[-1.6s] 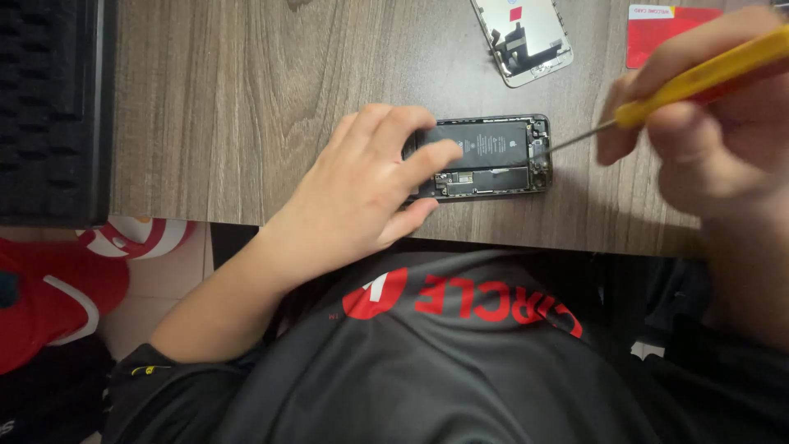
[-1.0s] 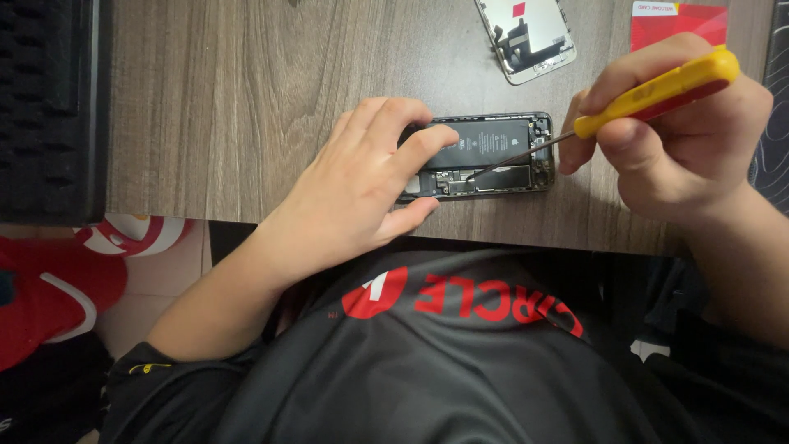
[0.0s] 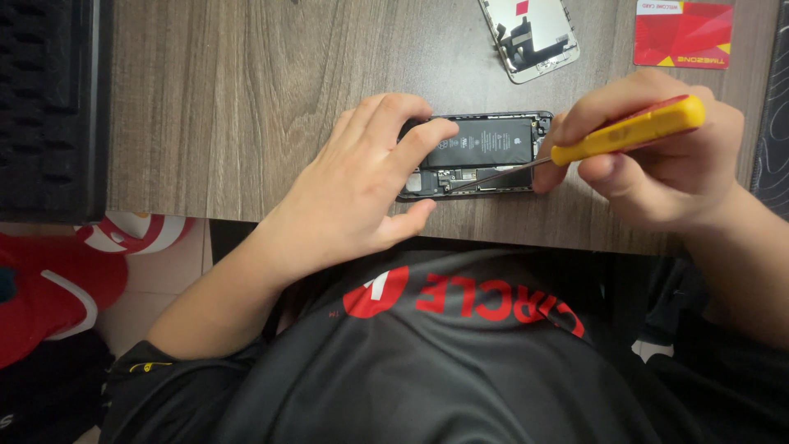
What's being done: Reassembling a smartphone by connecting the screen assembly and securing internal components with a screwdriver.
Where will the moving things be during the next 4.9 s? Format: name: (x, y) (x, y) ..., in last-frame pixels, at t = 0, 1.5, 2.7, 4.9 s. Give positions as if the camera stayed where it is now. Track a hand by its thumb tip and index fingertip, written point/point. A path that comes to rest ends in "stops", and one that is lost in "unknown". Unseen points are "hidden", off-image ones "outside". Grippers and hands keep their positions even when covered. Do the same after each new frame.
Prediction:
open black smartphone body: (475, 157) (483, 158) (512, 221) (514, 223)
yellow and red screwdriver: (598, 143) (788, 38) hidden (639, 21)
left hand: (426, 200)/(446, 130) (443, 214)/(469, 106) (507, 222)/(515, 200) (492, 221)/(516, 187)
right hand: (585, 164)/(565, 132) outside/(747, 18) unknown

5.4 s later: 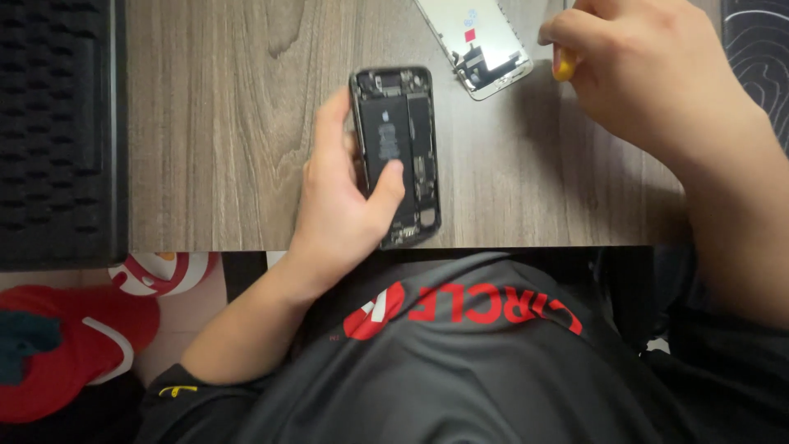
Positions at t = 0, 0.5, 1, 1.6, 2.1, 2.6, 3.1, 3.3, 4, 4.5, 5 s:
open black smartphone body: (396, 157) (439, 160) (442, 166) (421, 144) stops
yellow and red screwdriver: (566, 62) (570, 62) (540, 71) (533, 103) (537, 182) (539, 191) (538, 190) (540, 193) (519, 174) stops
white phone screen assembly: (469, 28) (469, 28) (469, 27) (473, 53) (486, 121) (484, 135) (488, 134) stops
left hand: (394, 167)/(358, 88) (417, 183)/(403, 113) (449, 239)/(452, 158) (449, 210)/(422, 133) (451, 211)/(421, 135) (454, 220)/(469, 154) (455, 221)/(450, 168) (454, 221)/(457, 164) (452, 220)/(452, 166) (451, 222)/(444, 169) (453, 222)/(442, 171)
right hand: (592, 57)/(560, 49) (594, 54)/(563, 46) (544, 67)/(557, 64) (532, 103)/(529, 101) (534, 187)/(529, 184) (528, 193)/(530, 199) (518, 197)/(518, 197) (521, 195)/(523, 198) (508, 153)/(489, 161) (501, 145)/(469, 164) (505, 142)/(484, 162)

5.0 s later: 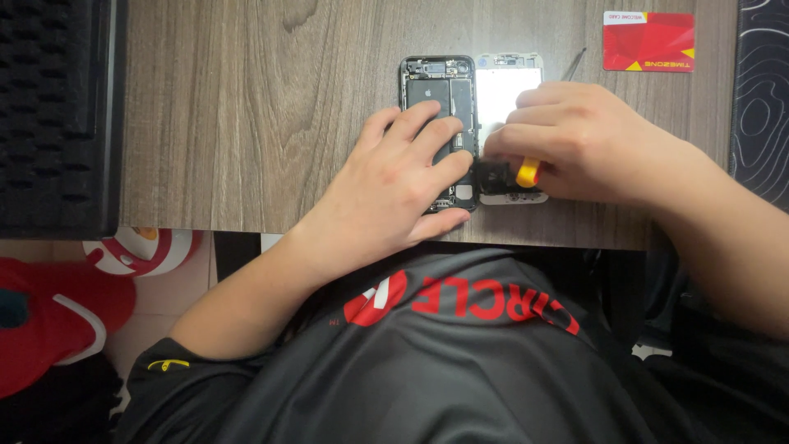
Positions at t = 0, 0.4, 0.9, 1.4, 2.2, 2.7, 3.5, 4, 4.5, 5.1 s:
yellow and red screwdriver: (530, 171) (535, 170) (544, 133) (505, 146) stops
right hand: (523, 138)/(500, 156) (508, 150)/(499, 157) (528, 141)/(514, 130) (494, 162)/(548, 159) (498, 166)/(536, 161) (505, 166)/(539, 162) (493, 166)/(533, 166) (498, 163)/(530, 160) (497, 162)/(528, 163) (504, 165)/(524, 172)

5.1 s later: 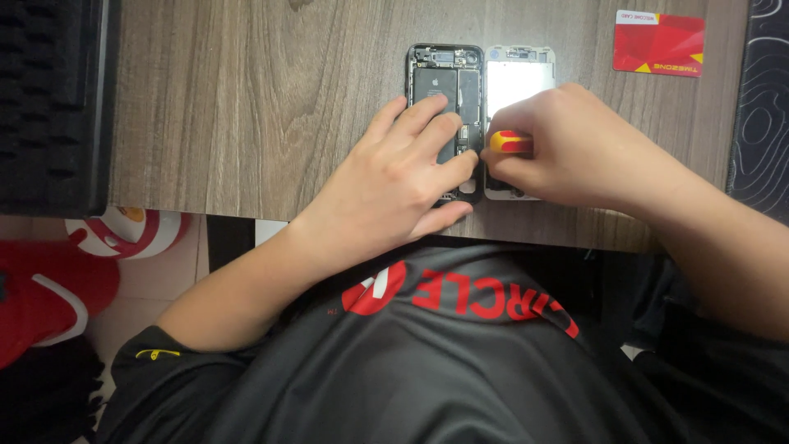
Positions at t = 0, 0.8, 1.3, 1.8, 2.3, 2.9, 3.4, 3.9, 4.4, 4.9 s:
yellow and red screwdriver: (512, 142) (509, 143) (506, 143) (509, 141) (508, 139) (507, 143) (508, 143) (525, 157) (523, 167) (519, 170)
left hand: (465, 208)/(459, 161) (466, 207)/(459, 156) (464, 207)/(460, 158) (465, 206)/(464, 157) (465, 206)/(467, 153) (462, 203)/(459, 160) (462, 209)/(461, 159) (460, 205)/(460, 159) (460, 203)/(458, 152) (462, 205)/(462, 139)
right hand: (509, 161)/(530, 169) (501, 154)/(526, 162) (494, 152)/(533, 156) (497, 151)/(534, 155) (498, 150)/(535, 156) (490, 153)/(531, 160) (497, 153)/(525, 161) (519, 164)/(481, 163) (526, 167)/(483, 160) (525, 165)/(491, 162)

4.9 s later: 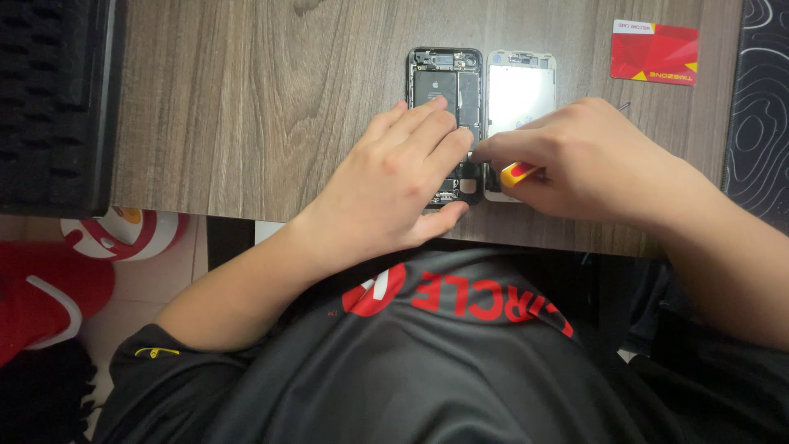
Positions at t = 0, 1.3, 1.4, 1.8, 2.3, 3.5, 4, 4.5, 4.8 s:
yellow and red screwdriver: (519, 174) (509, 189) (502, 191) (531, 180) (524, 183) (568, 155) (555, 168) (538, 174) (525, 166)
left hand: (462, 209)/(464, 144) (461, 207)/(464, 144) (460, 206)/(462, 144) (461, 205)/(462, 143) (461, 207)/(464, 143) (460, 203)/(459, 164) (461, 205)/(460, 166) (464, 205)/(467, 147) (464, 211)/(466, 146)
right hand: (525, 170)/(492, 166) (512, 184)/(493, 167) (511, 179)/(516, 176) (532, 183)/(477, 163) (533, 173)/(483, 157) (544, 146)/(522, 146) (531, 158)/(523, 161) (524, 163)/(501, 167) (531, 154)/(500, 165)

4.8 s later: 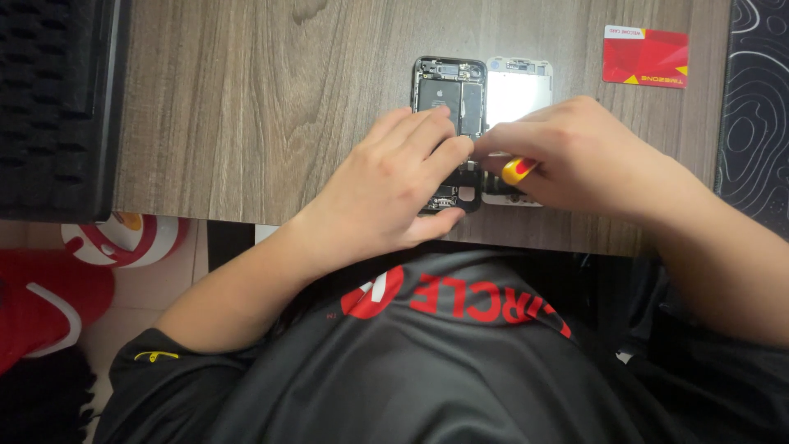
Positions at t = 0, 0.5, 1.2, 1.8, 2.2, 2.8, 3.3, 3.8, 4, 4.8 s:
yellow and red screwdriver: (520, 169) (505, 160) (497, 163) (495, 158) (493, 167) (507, 216) (519, 175) (519, 168) (517, 168) (527, 165)
right hand: (526, 157)/(496, 168) (502, 159)/(483, 162) (501, 162)/(506, 170) (490, 158)/(497, 157) (500, 160)/(516, 160) (513, 214)/(470, 158) (497, 167)/(487, 148) (506, 170)/(498, 162) (501, 169)/(498, 159) (517, 171)/(505, 158)

